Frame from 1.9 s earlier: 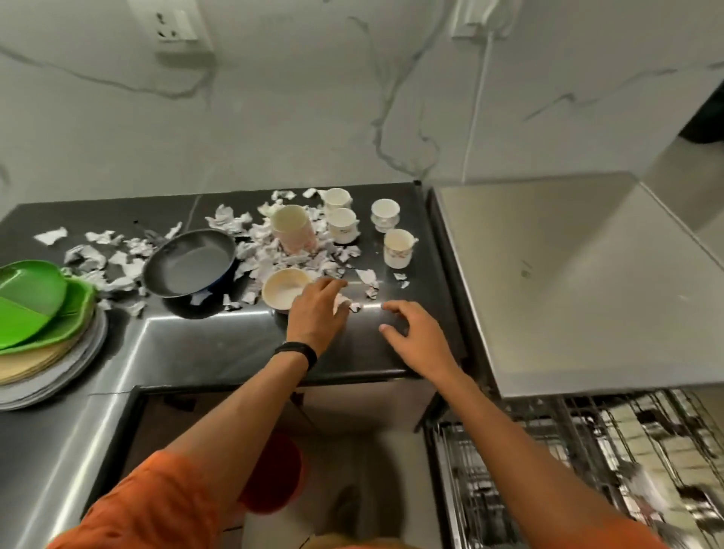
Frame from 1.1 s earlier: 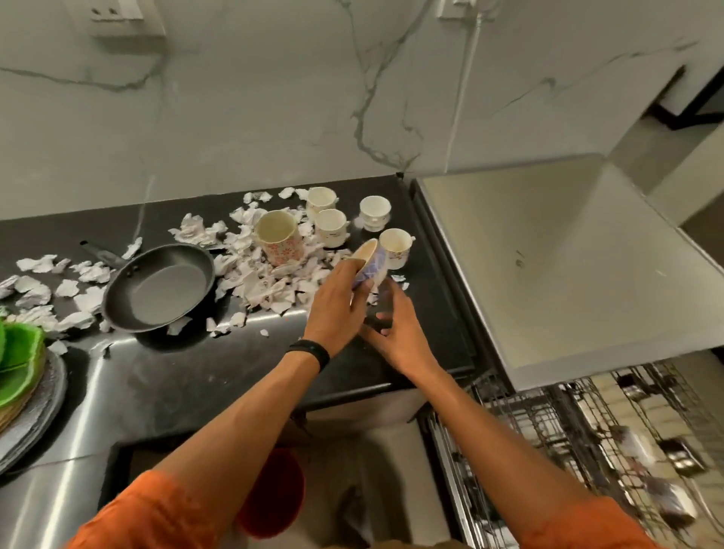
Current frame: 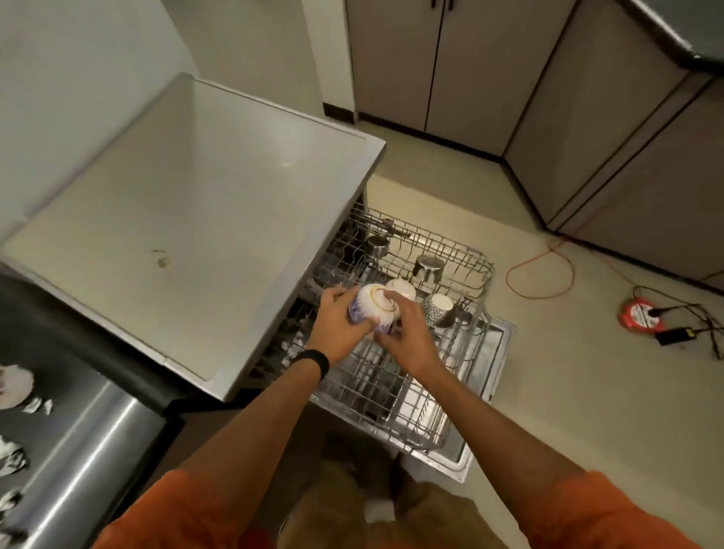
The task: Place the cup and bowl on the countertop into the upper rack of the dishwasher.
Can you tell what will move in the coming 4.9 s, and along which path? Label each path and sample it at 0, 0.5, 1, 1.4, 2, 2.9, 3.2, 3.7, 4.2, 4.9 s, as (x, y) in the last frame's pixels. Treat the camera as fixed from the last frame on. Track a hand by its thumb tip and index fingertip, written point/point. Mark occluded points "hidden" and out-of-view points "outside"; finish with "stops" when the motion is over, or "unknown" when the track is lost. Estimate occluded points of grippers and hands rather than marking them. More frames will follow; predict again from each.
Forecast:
white bowl with blue pattern: (373, 307) (364, 273) stops
small white teacup with gold ring: (11, 386) (11, 386) (11, 386) (11, 386) (11, 386) outside (20, 366) (171, 311) (352, 305) (389, 327)
left hand: (375, 321)/(360, 291) (363, 285)/(349, 262) (359, 286)/(352, 263) (359, 290)/(357, 269) (325, 307)/(322, 286) outside (12, 383)/outside (116, 304)/(133, 301) (342, 292)/(340, 278) (380, 324)/(382, 319)
right hand: (373, 334)/(386, 294) (366, 286)/(374, 269) (362, 291)/(370, 270) (364, 298)/(373, 277) (347, 310)/(338, 289) (12, 445)/outside (51, 422)/(32, 398) (125, 355)/(146, 292) (338, 330)/(356, 289) (405, 323)/(396, 311)

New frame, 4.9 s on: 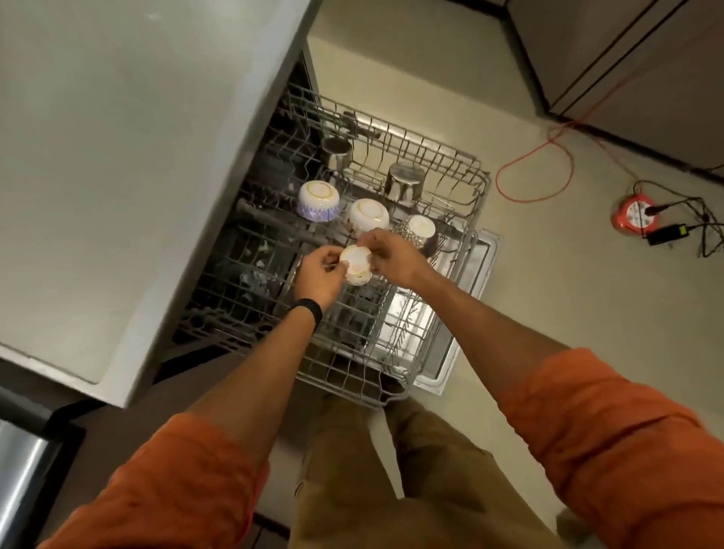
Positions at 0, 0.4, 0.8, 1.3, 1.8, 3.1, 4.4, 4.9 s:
small white teacup with gold ring: (356, 264) (361, 274) stops
small white teacup: outside outside outside outside outside outside (310, 236) (326, 250)
left hand: (343, 266)/(345, 259) (351, 278)/(353, 268) (349, 281)/(351, 268) (351, 297)/(354, 267) (233, 273)/(236, 246) outside (319, 254)/(310, 217) (319, 248)/(318, 238)
right hand: (375, 262)/(362, 247) (377, 273)/(368, 262) (377, 277)/(366, 266) (374, 298)/(366, 272) (286, 261)/(271, 245) outside (318, 224)/(338, 231) (328, 241)/(343, 246)

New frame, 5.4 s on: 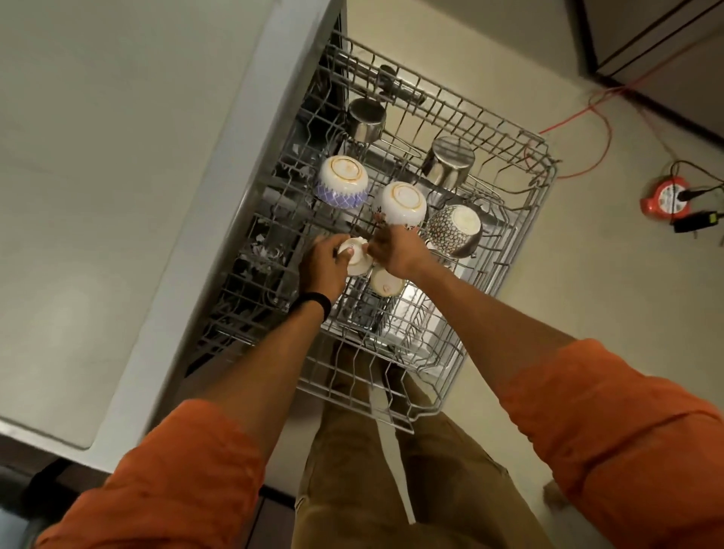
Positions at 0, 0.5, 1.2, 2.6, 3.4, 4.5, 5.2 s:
tall mug with red floral pattern: hidden hidden hidden outside outside (361, 321) (290, 224)
left hand: (347, 253)/(349, 243) (347, 254)/(348, 242) (345, 291)/(347, 261) outside unknown
right hand: (368, 247)/(376, 248) (361, 245)/(375, 247) (369, 269)/(366, 256) outside outside (355, 314)/(367, 272) (288, 203)/(307, 219)

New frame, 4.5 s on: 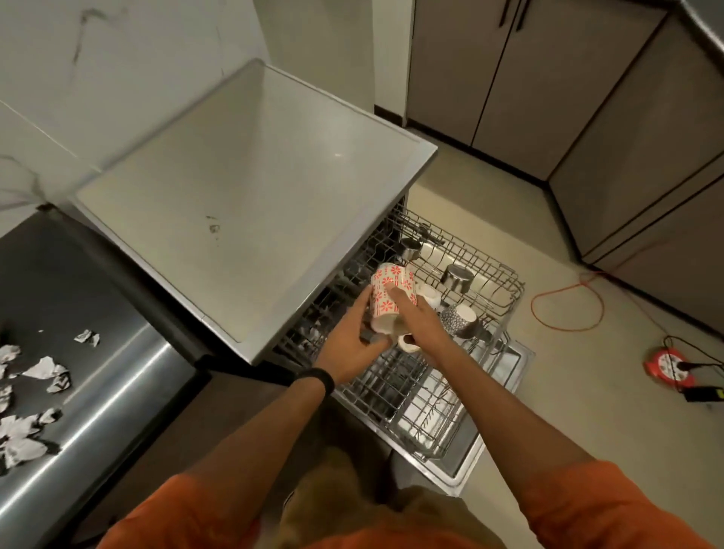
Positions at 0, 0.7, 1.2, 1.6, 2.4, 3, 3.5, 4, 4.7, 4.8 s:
tall mug with red floral pattern: (391, 298) (357, 284) (360, 300) (358, 303) stops
small white teacup: outside outside outside outside outside outside outside outside (355, 285) (379, 295)
left hand: (395, 330)/(375, 284) (354, 276)/(346, 288) (356, 293)/(352, 306) (358, 301)/(348, 295) (318, 300)/(318, 286) (49, 341)/(42, 329) outside outside (338, 279)/(337, 280) (362, 286)/(361, 281)
right hand: (390, 287)/(397, 291) (359, 272)/(367, 282) (365, 288)/(373, 297) (364, 299)/(370, 298) (335, 285)/(333, 276) (86, 322)/(82, 311) outside (37, 327)/(26, 277) (342, 303)/(360, 264) (365, 311)/(386, 277)

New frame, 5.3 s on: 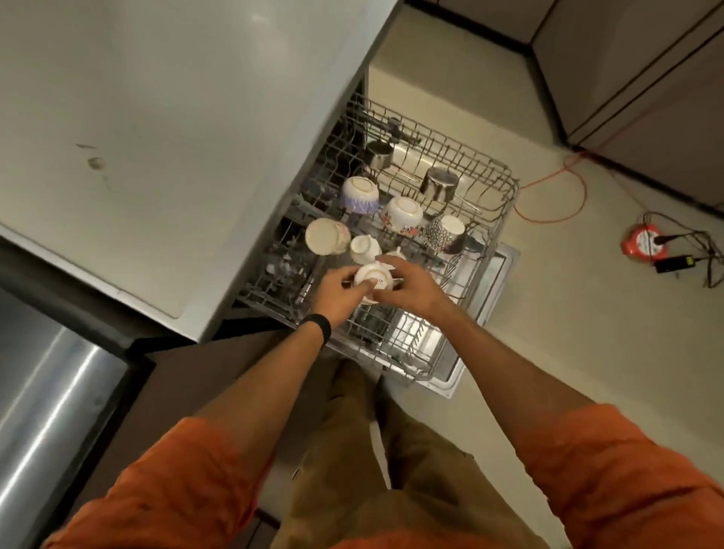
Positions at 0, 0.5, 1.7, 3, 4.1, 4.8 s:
small white teacup: (374, 280) (372, 294) stops
small white teacup: hidden hidden hidden outside outside (341, 246)
left hand: (379, 281)/(369, 273) (368, 296)/(369, 285) (350, 276)/(347, 264) outside outside (364, 256)/(332, 231)
right hand: (368, 297)/(377, 264) (381, 296)/(383, 285) (363, 273)/(366, 256) outside outside (365, 231)/(371, 225)

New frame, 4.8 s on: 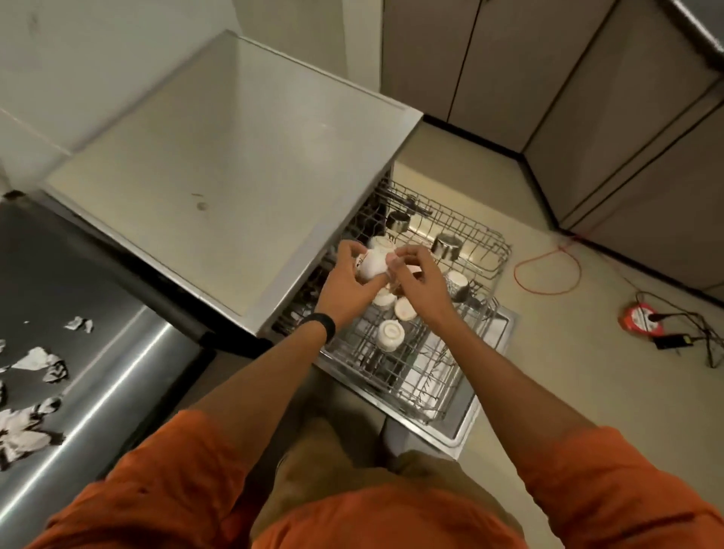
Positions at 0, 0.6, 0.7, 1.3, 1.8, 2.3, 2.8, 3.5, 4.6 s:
small white teacup: (374, 265) (365, 300) (363, 303) (368, 307) (368, 305) (369, 300) (379, 306) (379, 306) hidden
upper wire dishwasher rack: (402, 294) (402, 294) (402, 294) (402, 294) (402, 294) (402, 294) (402, 294) (390, 283) (336, 259)
left hand: (390, 273)/(368, 255) (360, 301)/(360, 297) (359, 305)/(360, 299) (364, 309)/(364, 304) (362, 310)/(358, 306) (369, 314)/(365, 308) (451, 321)/(449, 318) (481, 358)/(474, 350) (363, 306)/(355, 289)
right hand: (392, 256)/(395, 255) (375, 300)/(374, 296) (376, 305)/(373, 301) (375, 309)/(379, 308) (374, 308)/(381, 308) (382, 310)/(390, 307) (464, 309)/(461, 301) (484, 333)/(482, 317) (371, 274)/(372, 258)

